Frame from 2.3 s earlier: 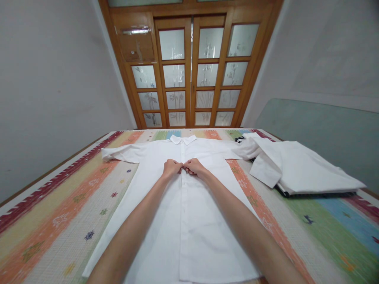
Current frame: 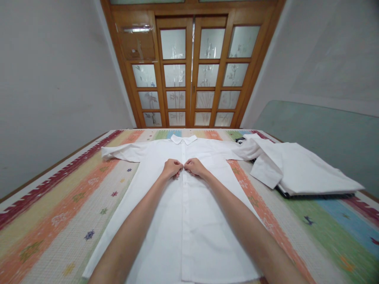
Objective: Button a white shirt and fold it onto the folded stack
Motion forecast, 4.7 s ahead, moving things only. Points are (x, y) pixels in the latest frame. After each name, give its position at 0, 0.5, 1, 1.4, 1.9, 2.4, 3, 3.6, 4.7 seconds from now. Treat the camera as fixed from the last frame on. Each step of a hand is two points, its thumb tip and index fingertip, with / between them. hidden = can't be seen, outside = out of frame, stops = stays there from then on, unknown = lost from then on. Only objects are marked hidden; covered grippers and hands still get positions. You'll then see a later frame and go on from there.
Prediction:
left hand: (182, 168)/(183, 170) (182, 167)/(183, 171) (180, 168)/(182, 167) (180, 167)/(182, 168) (177, 171)/(180, 171) (176, 183)/(179, 184) (182, 188)/(186, 187) (183, 188)/(182, 196) (183, 190)/(184, 192)
right hand: (185, 168)/(185, 170) (186, 168)/(185, 170) (187, 168)/(185, 167) (187, 166)/(182, 167) (183, 183)/(182, 181) (184, 187)/(187, 186) (190, 187)/(188, 189) (189, 186)/(187, 190) (185, 195)/(186, 189)

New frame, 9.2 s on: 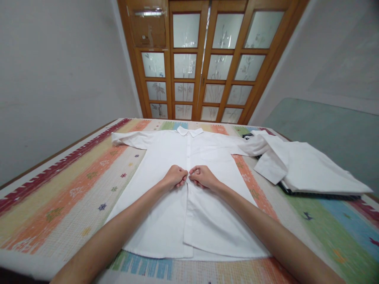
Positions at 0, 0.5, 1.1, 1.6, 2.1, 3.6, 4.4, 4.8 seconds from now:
left hand: (186, 176)/(185, 179) (186, 177)/(185, 181) (185, 177)/(186, 180) (185, 178)/(186, 177) (186, 177)/(186, 176) (184, 202)/(187, 201) (185, 199)/(187, 202) (186, 199)/(187, 201)
right hand: (190, 177)/(189, 176) (191, 176)/(190, 177) (191, 177)/(189, 177) (193, 174)/(190, 175) (188, 197)/(192, 199) (186, 201)/(192, 204) (195, 203)/(192, 203) (193, 202)/(191, 203)

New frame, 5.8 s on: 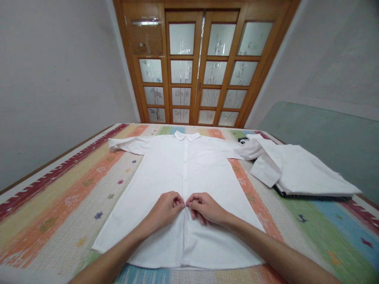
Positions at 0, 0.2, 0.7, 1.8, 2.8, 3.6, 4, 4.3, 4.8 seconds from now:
left hand: (184, 205)/(184, 208) (184, 205)/(184, 207) (183, 206)/(184, 208) (186, 205)/(182, 207) (183, 207)/(184, 210) (183, 206)/(182, 209) (182, 207)/(183, 210) (180, 205)/(182, 210) (179, 201)/(185, 193)
right hand: (190, 206)/(186, 208) (188, 206)/(187, 208) (185, 207)/(186, 209) (186, 208)/(186, 207) (188, 208)/(186, 208) (188, 209)/(187, 208) (187, 208)/(186, 206) (187, 206)/(188, 206) (185, 246)/(187, 241)

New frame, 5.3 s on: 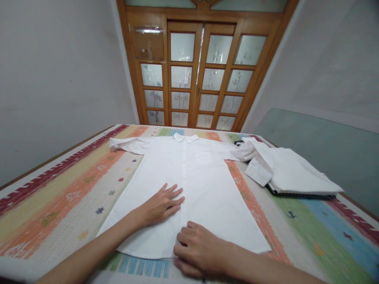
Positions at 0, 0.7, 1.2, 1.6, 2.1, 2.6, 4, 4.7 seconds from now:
left hand: (178, 208)/(187, 201) (188, 178)/(188, 170) (188, 167)/(186, 159) (189, 169)/(186, 160) (192, 171)/(188, 161) (192, 169)/(188, 161) (177, 158)/(173, 153) (160, 150)/(154, 147)
right hand: (178, 267)/(182, 259) (174, 274)/(185, 272) unknown

